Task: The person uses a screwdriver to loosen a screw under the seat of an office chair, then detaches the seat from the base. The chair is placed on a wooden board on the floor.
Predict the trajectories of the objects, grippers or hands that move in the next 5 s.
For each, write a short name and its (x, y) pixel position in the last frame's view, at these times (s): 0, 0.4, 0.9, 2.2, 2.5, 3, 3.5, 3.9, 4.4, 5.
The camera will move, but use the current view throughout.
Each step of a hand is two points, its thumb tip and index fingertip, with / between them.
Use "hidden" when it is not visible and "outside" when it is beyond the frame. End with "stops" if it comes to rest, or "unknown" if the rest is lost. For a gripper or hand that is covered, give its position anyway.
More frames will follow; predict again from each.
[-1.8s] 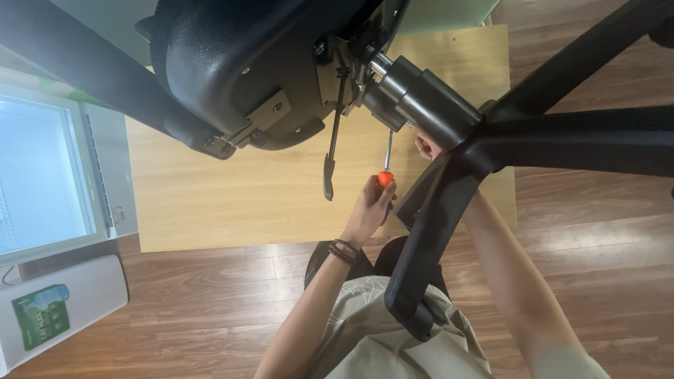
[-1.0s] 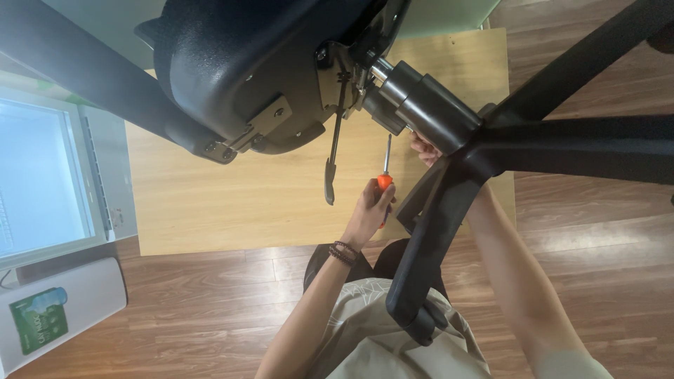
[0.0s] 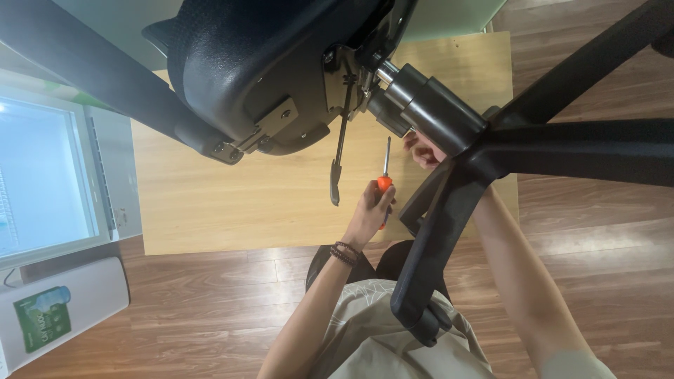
orange and blue screwdriver: (384, 184) (385, 185) (387, 188) hidden hidden (444, 172) (445, 176) (448, 181) (443, 183) (449, 184)
left hand: (393, 189)/(391, 190) (394, 190)/(391, 192) (395, 193)/(391, 194) (404, 152)/(405, 146) (408, 145)/(415, 146) (407, 143)/(415, 146) (409, 140)/(417, 146) (412, 144)/(418, 147) (408, 146)/(414, 148) (407, 151)/(412, 150)
right hand: (430, 140)/(413, 129) (413, 137)/(407, 148) (430, 143)/(413, 143) (429, 167)/(431, 156) (431, 174)/(436, 164) (435, 176)/(437, 167) (435, 184)/(443, 172) (433, 186)/(440, 175) (441, 170)/(430, 176) (458, 177)/(448, 179)

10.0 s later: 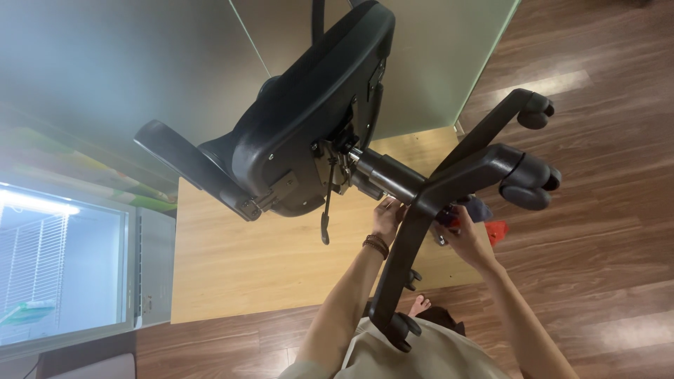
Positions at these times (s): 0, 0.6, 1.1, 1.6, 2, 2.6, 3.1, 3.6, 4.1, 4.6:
right hand: (439, 224)/(447, 210) (439, 224)/(449, 205) (435, 228)/(435, 223) (440, 218)/(435, 232) (438, 224)/(437, 222) stops

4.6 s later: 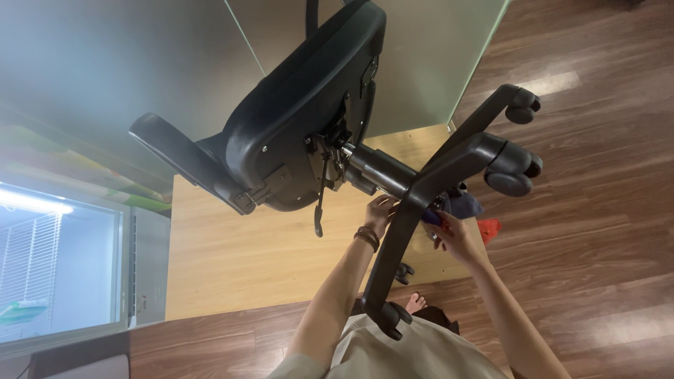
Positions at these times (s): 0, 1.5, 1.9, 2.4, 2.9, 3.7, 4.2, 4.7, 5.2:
orange and blue screwdriver: (432, 217) (463, 254) (371, 252) (284, 241) (245, 250) (192, 228) stops
black office chair: (331, 140) (331, 140) (331, 140) (331, 140) (331, 140) (331, 140) (363, 132) (374, 147) (378, 143)
left hand: (394, 197)/(398, 196) (369, 255)/(375, 248) (356, 265)/(350, 251) (287, 243)/(290, 248) (260, 263)/(241, 255) (200, 156)/(189, 147) (150, 124)/(205, 112) (150, 137)/(157, 142) (156, 138)/(162, 140)
right hand: (429, 227)/(431, 215) (490, 253)/(480, 255) (388, 260)/(389, 251) (351, 261)/(343, 252) (369, 265)/(364, 267) (209, 198)/(200, 178) (363, 3)/outside (368, 24)/outside (349, 13)/outside

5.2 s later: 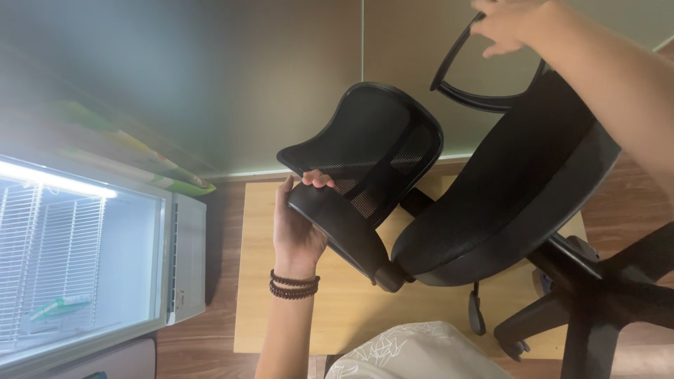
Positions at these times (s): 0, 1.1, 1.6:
left hand: (293, 176)/(305, 182) (287, 186)/(299, 191) (284, 198)/(295, 205)
right hand: (488, 55)/(477, 27) (498, 15)/outside (475, 20)/(490, 3)

